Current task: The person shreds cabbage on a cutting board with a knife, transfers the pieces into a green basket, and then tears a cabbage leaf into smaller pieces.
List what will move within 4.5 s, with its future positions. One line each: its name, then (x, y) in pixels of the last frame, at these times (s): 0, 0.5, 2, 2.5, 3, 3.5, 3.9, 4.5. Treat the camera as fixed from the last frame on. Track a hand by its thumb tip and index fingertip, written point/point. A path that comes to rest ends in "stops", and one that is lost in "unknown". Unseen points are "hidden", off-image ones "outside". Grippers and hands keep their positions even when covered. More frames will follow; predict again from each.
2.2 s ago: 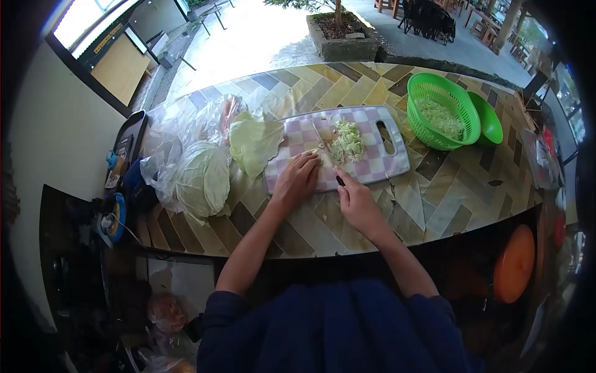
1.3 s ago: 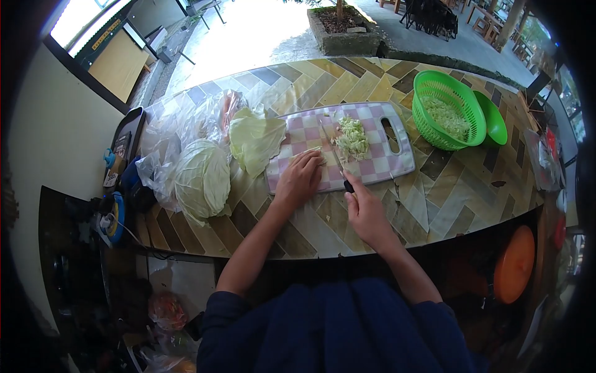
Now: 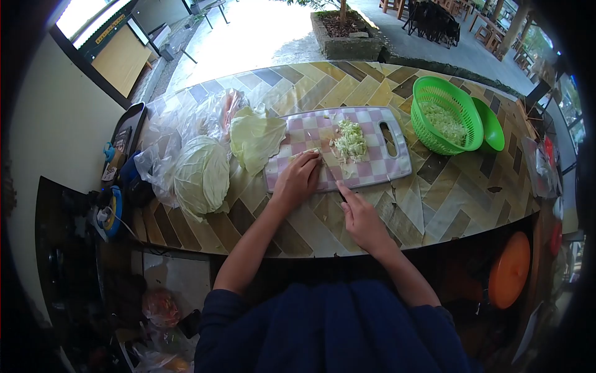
black-handled kitchen knife: (330, 168) (319, 154) (319, 155) (327, 170) (317, 154) (328, 159) (321, 163) (328, 162)
right hand: (344, 206)/(339, 183) (335, 194)/(330, 170) (329, 196)/(328, 172) (342, 205)/(337, 182) (331, 192)/(327, 168) (339, 194)/(337, 169) (330, 204)/(330, 178) (340, 202)/(337, 179)

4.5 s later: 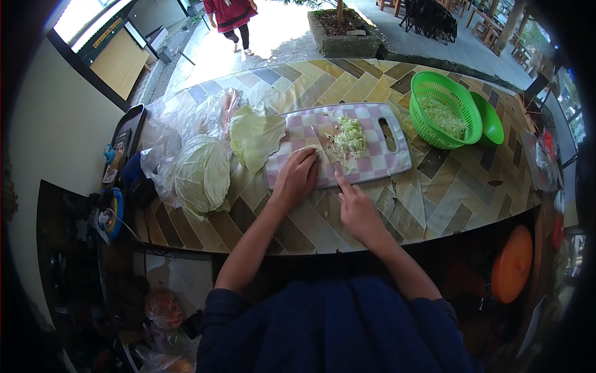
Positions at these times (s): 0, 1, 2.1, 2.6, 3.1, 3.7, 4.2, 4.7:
black-handled kitchen knife: (328, 158) (333, 161) (332, 160) (332, 161) (323, 164) (325, 162) (324, 165) (314, 152)
left hand: (315, 166)/(317, 158) (309, 152)/(310, 140) (312, 154)/(311, 150) (315, 157)/(311, 151) stops
right hand: (340, 197)/(337, 174) (345, 198)/(344, 174) (346, 199)/(344, 175) (344, 200)/(342, 176) (334, 204)/(333, 178) (340, 203)/(336, 178) (339, 204)/(335, 178) (330, 193)/(324, 167)

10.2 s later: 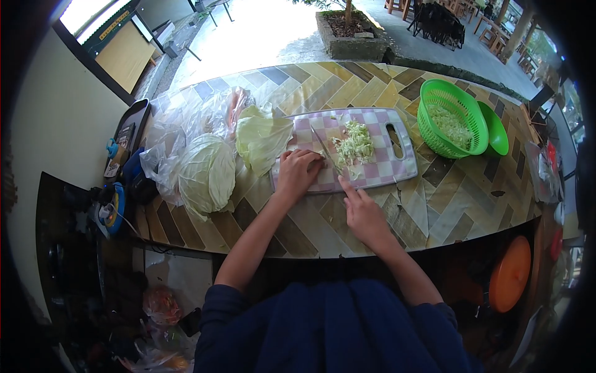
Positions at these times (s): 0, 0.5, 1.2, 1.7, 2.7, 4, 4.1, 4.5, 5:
right hand: (348, 203)/(344, 179) (343, 209)/(339, 185) (338, 198)/(335, 174) (338, 203)/(336, 178) (349, 194)/(347, 170) (348, 197)/(344, 174) (349, 190)/(346, 168) (343, 200)/(340, 176) (331, 198)/(331, 174)

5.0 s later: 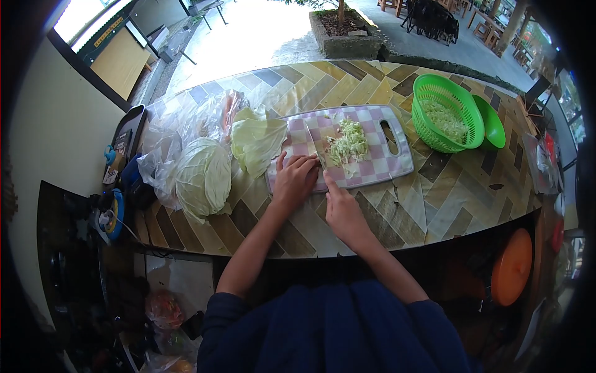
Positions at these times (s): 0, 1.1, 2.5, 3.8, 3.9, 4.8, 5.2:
black-handled kitchen knife: (319, 156) (324, 165) (320, 157) (323, 168) (323, 167) (330, 165) (321, 168)
right hand: (327, 197)/(326, 173) (345, 204)/(338, 178) (331, 198)/(329, 173) (333, 211)/(335, 188) (331, 214)/(333, 189) (344, 194)/(350, 195) (342, 202)/(351, 203)

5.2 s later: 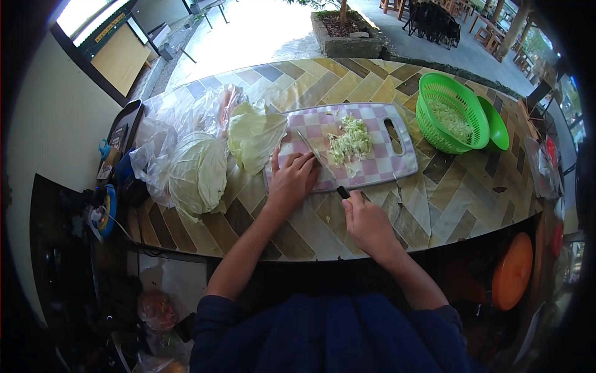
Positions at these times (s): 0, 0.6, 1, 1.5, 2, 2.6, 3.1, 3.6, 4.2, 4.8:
black-handled kitchen knife: (323, 165) (327, 159) (324, 165) (317, 159) (327, 162) (320, 161) (338, 164) (328, 169) (328, 164) (323, 165)
right hand: (344, 202)/(354, 203) (346, 194)/(356, 194) (351, 196)/(359, 199) (340, 190)/(351, 191) (352, 190)/(358, 197) (332, 191)/(341, 196) (353, 190)/(360, 197) (345, 199)/(352, 208) (347, 194)/(354, 202) (348, 200)/(359, 202)

